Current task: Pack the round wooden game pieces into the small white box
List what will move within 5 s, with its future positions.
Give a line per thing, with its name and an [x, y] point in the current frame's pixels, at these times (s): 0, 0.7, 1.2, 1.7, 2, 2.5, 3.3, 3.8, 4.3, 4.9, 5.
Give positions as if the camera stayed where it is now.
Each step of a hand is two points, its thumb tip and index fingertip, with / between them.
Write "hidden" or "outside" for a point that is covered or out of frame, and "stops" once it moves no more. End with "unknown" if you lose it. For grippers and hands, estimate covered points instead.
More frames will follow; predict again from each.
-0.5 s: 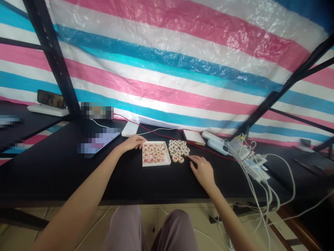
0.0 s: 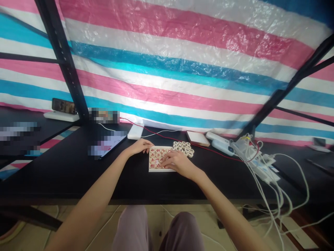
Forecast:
round wooden game piece: [163, 165] [168, 166] [187, 160] [191, 158] hidden hidden [190, 158] hidden hidden hidden hidden
round wooden game piece: hidden hidden hidden hidden [170, 162] [166, 162] [194, 158] stops
round wooden game piece: hidden hidden hidden hidden hidden hidden hidden [161, 157] [171, 157] [184, 165] [182, 165]
left hand: [154, 146]/[154, 148] [154, 149]/[154, 149] [154, 149]/[157, 147] [155, 149]/[157, 145] [154, 149]/[156, 145] [155, 148]/[157, 146] [154, 148]/[157, 146] [152, 149]/[155, 146] [150, 150]/[152, 147] stops
right hand: [164, 166]/[160, 166] [171, 167]/[164, 164] [190, 161]/[187, 158] [194, 162]/[190, 157] [173, 164]/[169, 160] [165, 164]/[166, 162] [196, 157]/[194, 156] [164, 160]/[162, 159] [171, 160]/[170, 157] [185, 167]/[181, 165] [181, 167]/[177, 162]

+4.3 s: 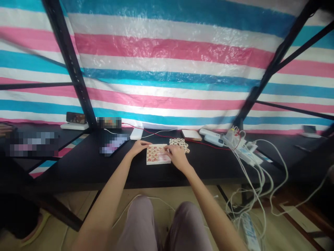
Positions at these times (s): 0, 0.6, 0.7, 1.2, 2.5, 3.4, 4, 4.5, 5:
round wooden game piece: [166, 149] [177, 155] [175, 155] hidden hidden hidden hidden hidden hidden
round wooden game piece: hidden hidden hidden hidden [163, 151] [185, 156] hidden hidden hidden
round wooden game piece: hidden hidden hidden hidden hidden hidden [166, 152] [173, 149] [189, 155]
right hand: [166, 151]/[166, 150] [178, 156]/[175, 155] [175, 156]/[171, 153] [164, 156]/[164, 156] [166, 152]/[164, 152] [188, 154]/[188, 155] [168, 156]/[165, 153] [173, 149]/[174, 150] [191, 157]/[188, 155]

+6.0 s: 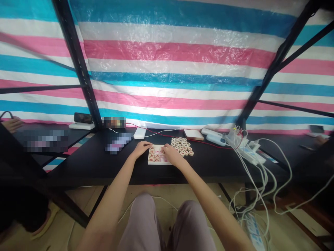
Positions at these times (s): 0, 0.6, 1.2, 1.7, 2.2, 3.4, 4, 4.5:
round wooden game piece: [163, 149] [179, 158] hidden hidden hidden hidden hidden hidden
round wooden game piece: hidden hidden hidden [161, 155] [160, 154] [182, 158] [183, 156] hidden
round wooden game piece: hidden hidden hidden hidden hidden hidden [157, 159] [190, 155]
right hand: [166, 152]/[162, 153] [180, 159]/[179, 158] [165, 150]/[164, 149] [162, 154]/[163, 155] [162, 155]/[161, 154] [180, 157]/[178, 156] [158, 160]/[157, 158] [190, 156]/[192, 155]

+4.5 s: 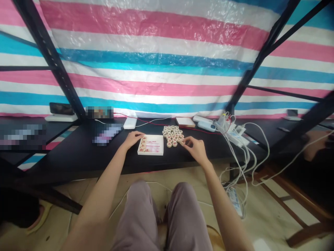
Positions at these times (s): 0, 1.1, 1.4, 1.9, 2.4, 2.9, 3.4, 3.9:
round wooden game piece: hidden [145, 147] [147, 148] [150, 146] [185, 145] [184, 144] [182, 143] hidden
round wooden game piece: hidden hidden hidden hidden [139, 149] [139, 149] [140, 150] [163, 139]
right hand: [181, 143]/[183, 142] [148, 151]/[145, 150] [148, 152]/[148, 152] [149, 148]/[150, 148] [186, 143]/[186, 145] [168, 144]/[163, 137] [144, 153]/[142, 154] [162, 141]/[162, 140]

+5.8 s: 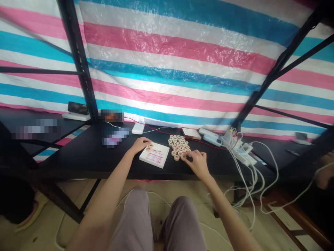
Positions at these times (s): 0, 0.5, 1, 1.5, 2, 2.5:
round wooden game piece: [149, 148] [149, 148] [153, 147] [183, 152] [178, 155] hidden
right hand: [182, 157]/[184, 157] [170, 152]/[168, 151] [154, 152]/[154, 151] [182, 152]/[182, 152] [179, 154]/[176, 153] [153, 149]/[153, 149]

